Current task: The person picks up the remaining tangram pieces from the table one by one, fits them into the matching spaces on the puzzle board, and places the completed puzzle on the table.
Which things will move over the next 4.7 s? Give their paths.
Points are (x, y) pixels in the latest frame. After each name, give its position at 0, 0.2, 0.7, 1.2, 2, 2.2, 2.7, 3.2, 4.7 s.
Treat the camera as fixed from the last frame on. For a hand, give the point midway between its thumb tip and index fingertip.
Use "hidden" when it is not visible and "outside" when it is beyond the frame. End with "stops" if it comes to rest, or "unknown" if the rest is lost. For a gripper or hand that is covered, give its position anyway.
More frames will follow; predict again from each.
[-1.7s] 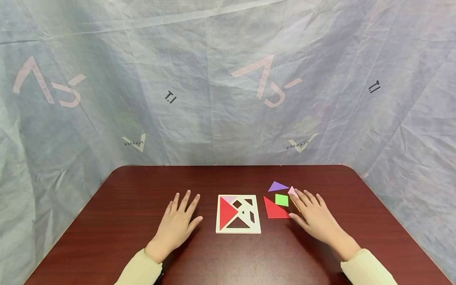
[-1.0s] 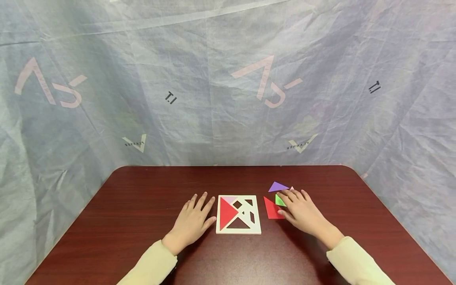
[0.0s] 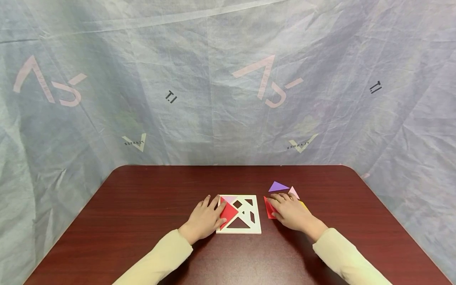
large red triangle tangram piece: (271, 211) (271, 211) (272, 211) (272, 211) (271, 211) (271, 211) (272, 213) (272, 214) (272, 220)
right hand: (270, 206) (270, 207) (271, 210) (275, 211) (273, 211) (269, 213) (268, 213) (270, 209) (276, 215)

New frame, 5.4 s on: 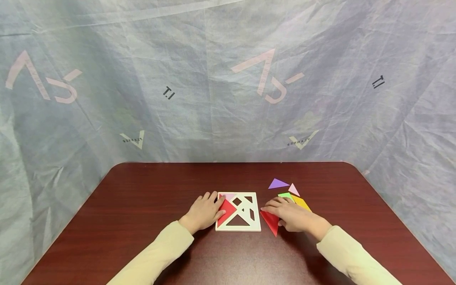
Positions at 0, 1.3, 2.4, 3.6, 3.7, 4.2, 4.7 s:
right hand: (272, 217) (270, 220) (271, 222) (274, 210) (274, 210) (275, 206) (276, 203)

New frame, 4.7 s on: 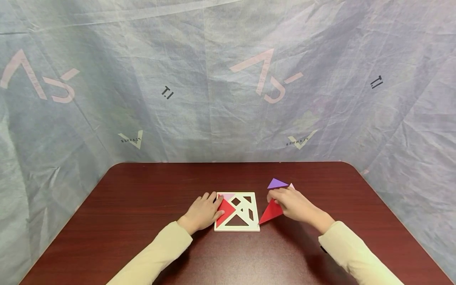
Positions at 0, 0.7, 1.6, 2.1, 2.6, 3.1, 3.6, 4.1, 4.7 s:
large red triangle tangram piece: (272, 211) (261, 208) (248, 213) (242, 216) (237, 218) stops
right hand: (275, 202) (265, 199) (252, 205) (245, 208) (241, 210) (237, 212) stops

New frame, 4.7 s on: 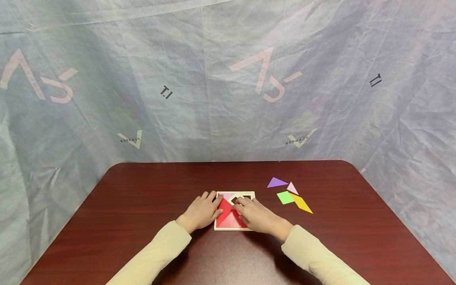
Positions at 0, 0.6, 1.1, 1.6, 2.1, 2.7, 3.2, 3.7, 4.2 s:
right hand: (237, 214) (237, 216) (237, 216) (237, 218) (238, 218) (240, 215) (251, 208) (266, 202) (282, 200)

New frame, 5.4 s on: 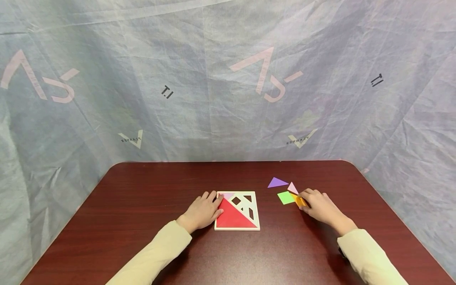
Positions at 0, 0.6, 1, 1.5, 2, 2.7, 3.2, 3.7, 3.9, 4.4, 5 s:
orange-yellow parallelogram tangram piece: (300, 202) (300, 202) (300, 202) (301, 201) (302, 201) (303, 204) (303, 205) (303, 204) (302, 204) (295, 204) (286, 205)
right hand: (300, 203) (300, 203) (300, 203) (300, 202) (300, 202) (301, 200) (303, 197) (303, 197) (302, 196) (296, 195) (285, 197)

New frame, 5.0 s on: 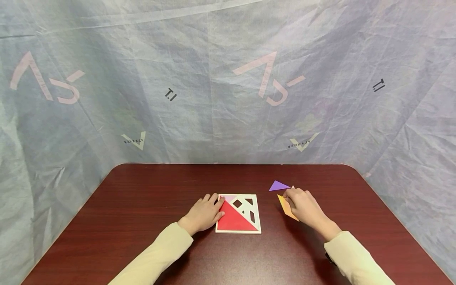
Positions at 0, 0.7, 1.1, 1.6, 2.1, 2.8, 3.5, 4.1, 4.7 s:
orange-yellow parallelogram tangram piece: (287, 208) (274, 211) (268, 212) (261, 212) (255, 212) (252, 214) stops
right hand: (287, 200) (273, 203) (267, 203) (261, 203) (255, 204) (253, 205) (252, 206) (252, 208) (253, 210)

